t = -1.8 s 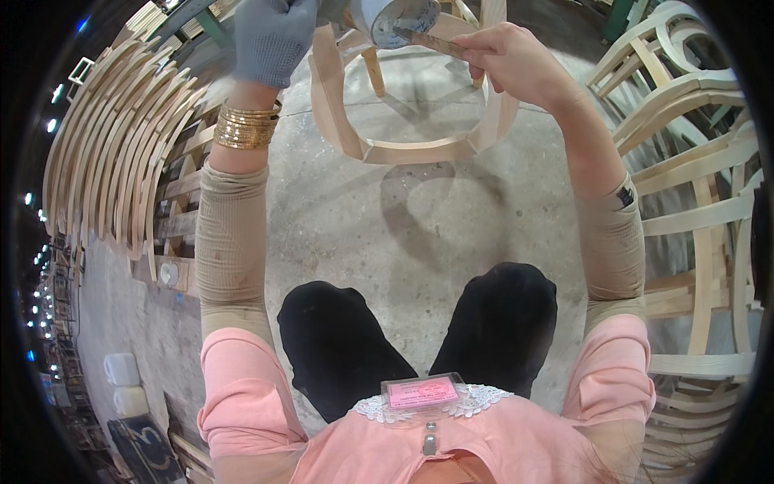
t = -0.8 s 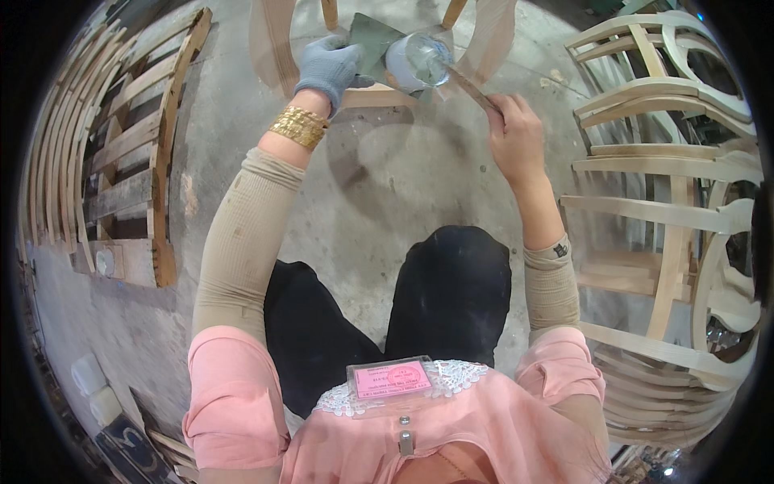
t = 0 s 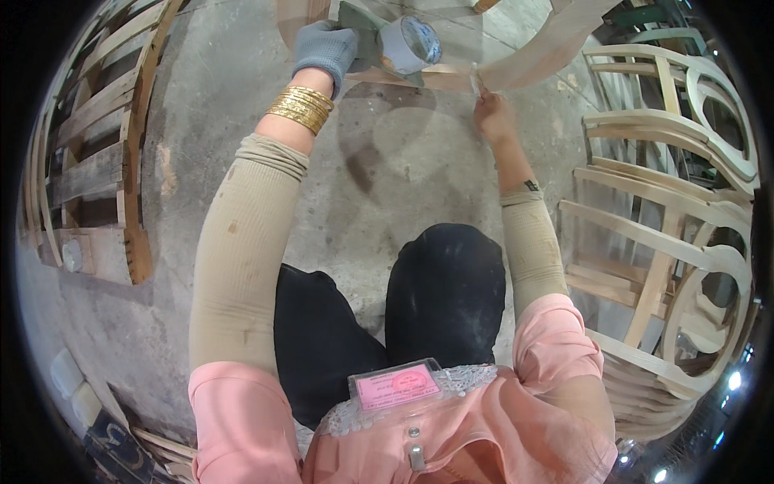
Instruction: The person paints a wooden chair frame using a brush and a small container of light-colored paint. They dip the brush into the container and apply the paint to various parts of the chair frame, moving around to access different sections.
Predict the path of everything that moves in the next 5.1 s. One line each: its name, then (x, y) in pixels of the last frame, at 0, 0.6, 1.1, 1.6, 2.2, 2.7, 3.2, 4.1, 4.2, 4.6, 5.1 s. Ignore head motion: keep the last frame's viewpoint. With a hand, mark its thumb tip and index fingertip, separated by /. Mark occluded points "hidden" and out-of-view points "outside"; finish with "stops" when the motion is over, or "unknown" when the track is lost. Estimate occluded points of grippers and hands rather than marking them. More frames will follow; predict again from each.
small round paint container: (410, 44) (399, 33) (400, 29) (384, 29) (393, 28) (385, 32) (398, 35) (415, 80) (476, 107) (289, 375) hidden
green sandpaper sheet: (363, 30) (350, 27) (351, 25) (336, 27) (343, 24) (333, 25) (345, 23) (370, 56) (429, 77) (220, 385) hidden
thin flat wooden brush: (479, 82) (473, 85) (476, 84) (467, 80) (474, 92) (472, 97) (480, 104) (467, 101) (531, 133) (400, 392) hidden
left hand: (352, 32)/(350, 30) (343, 23)/(333, 22) (340, 18)/(335, 19) (329, 17)/(324, 20) (329, 18)/(325, 18) (324, 21)/(315, 20) (339, 21)/(334, 21) (378, 67)/(378, 61) (396, 82)/(389, 77) (218, 411)/(224, 382) unknown
right hand: (481, 100)/(478, 97) (477, 103)/(476, 98) (481, 96)/(478, 90) (478, 95)/(474, 92) (477, 111)/(478, 106) (474, 123)/(474, 107) (482, 132)/(484, 112) (515, 135)/(501, 115) (552, 154)/(534, 135) (500, 393)/(436, 373) unknown

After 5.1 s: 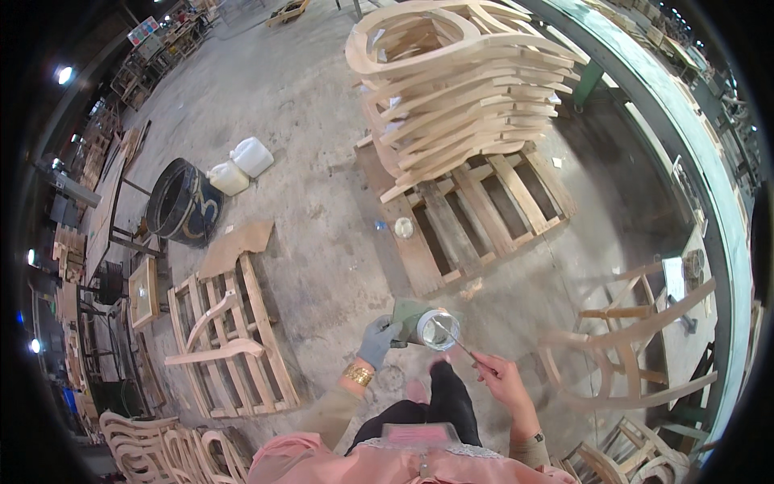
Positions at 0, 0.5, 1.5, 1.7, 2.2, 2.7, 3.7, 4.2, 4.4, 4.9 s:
small round paint container: (438, 329) (404, 236) (370, 185) (365, 184) (350, 150) (331, 118) (319, 111) stops
green sandpaper sheet: (409, 318) (374, 229) (356, 174) (351, 173) (334, 142) (322, 110) (318, 103) stops
thin flat wooden brush: (461, 346) (438, 244) (380, 165) (374, 160) (363, 119) (405, 78) (399, 66) (388, 64) (381, 68) (331, 123)
left hand: (400, 324)/(402, 322) (364, 232)/(370, 233) (346, 169)/(351, 171) (342, 167)/(347, 170) (324, 138)/(329, 141) (316, 103)/(319, 107) (317, 97)/(319, 100) stops
right hand: (481, 367)/(474, 354) (452, 256)/(443, 245) (382, 168)/(383, 164) (378, 162)/(378, 159) (370, 121)/(368, 117) (394, 75)/(402, 78) (381, 50)/(392, 56) (372, 50)/(381, 56) (360, 55)/(371, 60) (306, 120)/(319, 126)

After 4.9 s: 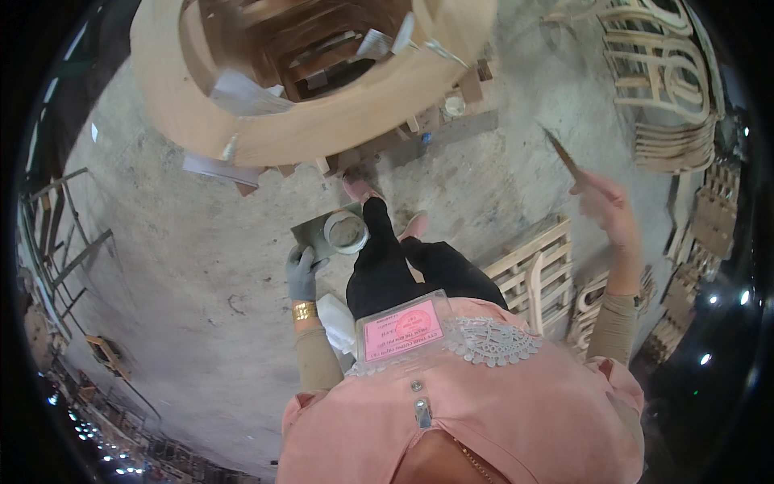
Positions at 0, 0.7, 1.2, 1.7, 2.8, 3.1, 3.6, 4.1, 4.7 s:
small round paint container: (346, 231) (444, 225) (494, 203) (581, 111) hidden outside stops
green sandpaper sheet: (312, 236) (427, 214) (478, 186) (570, 106) outside outside stops
thin flat wooden brush: (565, 159) (519, 250) (533, 241) (649, 186) (660, 29) (658, 29) (652, 46) (653, 37) outside
left hand: (309, 248)/(311, 244) (427, 219)/(423, 206) (479, 188)/(475, 180) (570, 110)/(566, 106) outside unknown
right hand: (588, 192)/(577, 175) (515, 266)/(511, 259) (527, 255)/(522, 249) (642, 194)/(637, 187) (659, 34)/(654, 31) (656, 32)/(652, 30) (650, 45)/(647, 46) (651, 37)/(647, 38) outside

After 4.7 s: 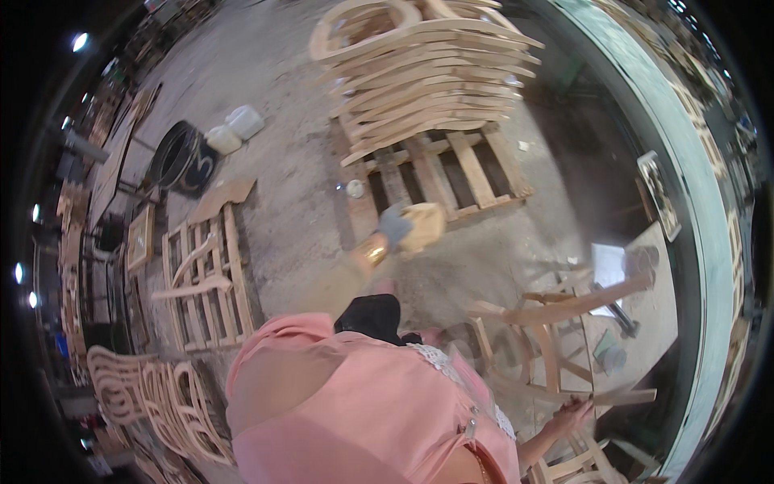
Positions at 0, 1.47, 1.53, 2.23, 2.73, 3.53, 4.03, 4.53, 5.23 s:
thin flat wooden brush: (593, 399) (336, 196) (339, 199) (395, 221) (399, 240) (401, 233) (367, 196) (314, 130) (309, 101)
crumpled tan paper piece: (421, 226) (235, 172) (242, 173) (280, 206) (287, 206) (287, 206) (271, 176) (273, 115) (302, 73)
left hand: (414, 224)/(415, 214) (230, 184)/(234, 182) (240, 188)/(243, 186) (272, 214)/(275, 214) (278, 210)/(280, 212) (280, 218)/(282, 217) (269, 193)/(274, 192) (269, 129)/(275, 127) (297, 83)/(303, 85)
right hand: (590, 400)/(588, 393) (331, 201)/(336, 204) (333, 203)/(339, 206) (391, 225)/(396, 226) (401, 241)/(403, 244) (405, 231)/(408, 235) (360, 204)/(365, 202) (301, 141)/(308, 133) (295, 104)/(307, 101)

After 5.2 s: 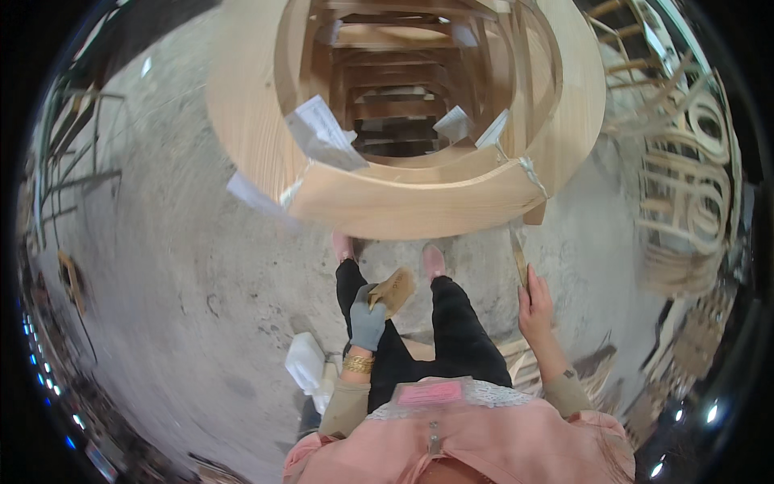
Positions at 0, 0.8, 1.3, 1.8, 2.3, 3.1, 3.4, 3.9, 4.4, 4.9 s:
thin flat wooden brush: (520, 261) (506, 193) (512, 189) (515, 189) (516, 191) (513, 257) (528, 278) (529, 293) (531, 287) (534, 284)
crumpled tan paper piece: (392, 292) hidden hidden hidden hidden (395, 312) (457, 118) (486, 157) (495, 153) (488, 164)
left hand: (378, 300)/(376, 286) (334, 283)/(336, 274) (342, 282)/(344, 273) (337, 284)/(339, 274) (338, 285)/(341, 274) (368, 305)/(385, 286) (418, 126)/(433, 108) (489, 155)/(493, 134) (508, 149)/(502, 140) (505, 152)/(487, 139)
right hand: (524, 289)/(531, 265) (506, 258)/(508, 232) (513, 254)/(513, 229) (515, 260)/(511, 236) (526, 259)/(518, 241) (511, 280)/(515, 262) (519, 311)/(529, 295) (516, 326)/(528, 311) (520, 320)/(529, 305) (522, 315)/(533, 300)

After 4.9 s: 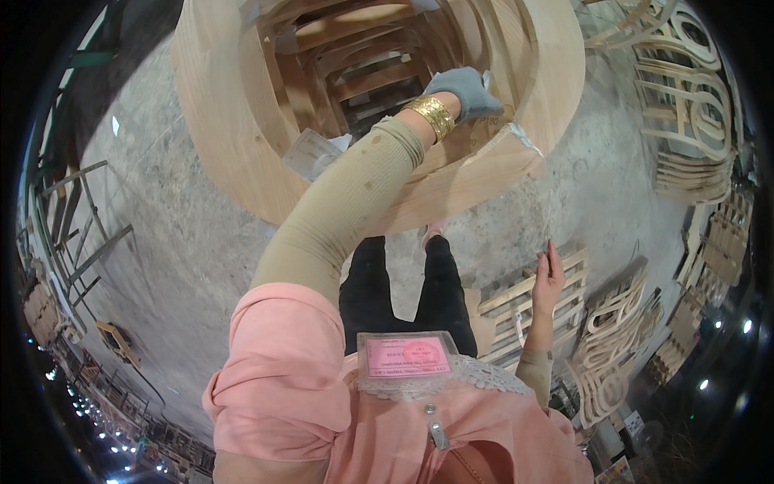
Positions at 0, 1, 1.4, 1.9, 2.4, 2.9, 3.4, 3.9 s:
thin flat wooden brush: (549, 225) (571, 162) (568, 170) (569, 236) (585, 187) (560, 142) (549, 137) (550, 132)
crumpled tan paper piece: (481, 128) (490, 97) (493, 107) (495, 115) stops
left hand: (495, 112)/(475, 101) (479, 98)/(470, 93) (475, 80)/(460, 73) (501, 195)/(509, 172) (400, 292)/(402, 287) (378, 281)/(382, 278) stops
right hand: (544, 256)/(551, 240) (544, 157)/(546, 151) (555, 169)/(550, 162) (557, 247)/(555, 235) (603, 227)/(603, 197) (605, 174)/(596, 149) (598, 157)/(586, 137) (606, 154)/(588, 134)

